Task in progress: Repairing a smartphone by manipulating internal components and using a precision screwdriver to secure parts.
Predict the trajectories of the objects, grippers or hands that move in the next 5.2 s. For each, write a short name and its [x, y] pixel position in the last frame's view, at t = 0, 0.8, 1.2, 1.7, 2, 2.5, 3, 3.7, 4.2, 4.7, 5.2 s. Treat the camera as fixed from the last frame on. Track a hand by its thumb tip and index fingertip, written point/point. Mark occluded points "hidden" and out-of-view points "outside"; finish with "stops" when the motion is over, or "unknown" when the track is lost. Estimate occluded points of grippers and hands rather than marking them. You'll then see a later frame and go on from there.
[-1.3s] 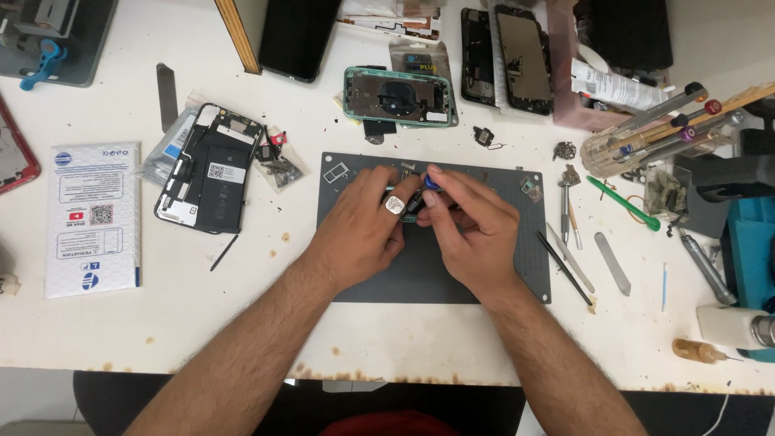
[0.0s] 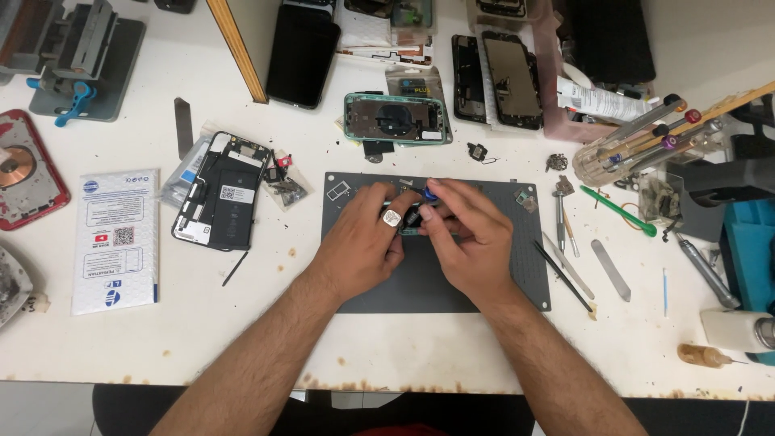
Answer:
blue-capped precision screwdriver: [425, 200] [423, 203] [425, 202] [432, 203] [434, 203] [434, 203] [432, 204] [432, 204] [428, 204] [438, 206] [567, 220]
right hand: [428, 210]/[431, 182] [425, 211]/[429, 186] [426, 211]/[430, 186] [432, 211]/[437, 187] [436, 208]/[440, 187] [435, 208]/[439, 187] [435, 209]/[437, 188] [432, 208]/[438, 187] [433, 206]/[433, 184] [449, 206]/[453, 184] [566, 226]/[575, 200]

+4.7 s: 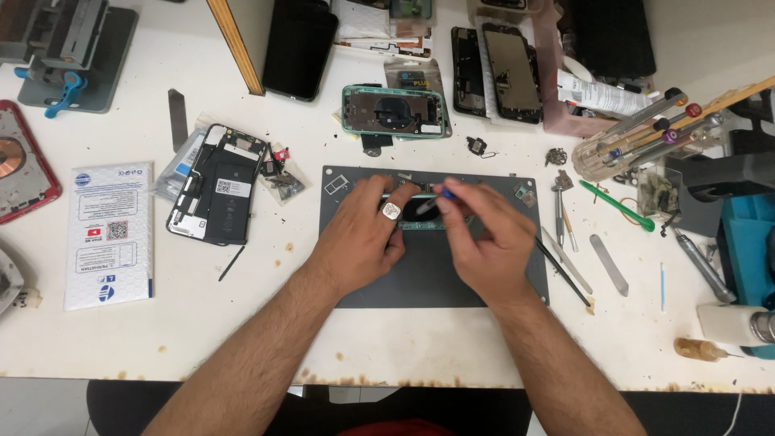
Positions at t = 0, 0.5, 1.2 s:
blue-capped precision screwdriver: [437, 200] [567, 215] [543, 262]
right hand: [449, 200]/[453, 178] [566, 221]/[575, 194] [568, 280]/[567, 261]

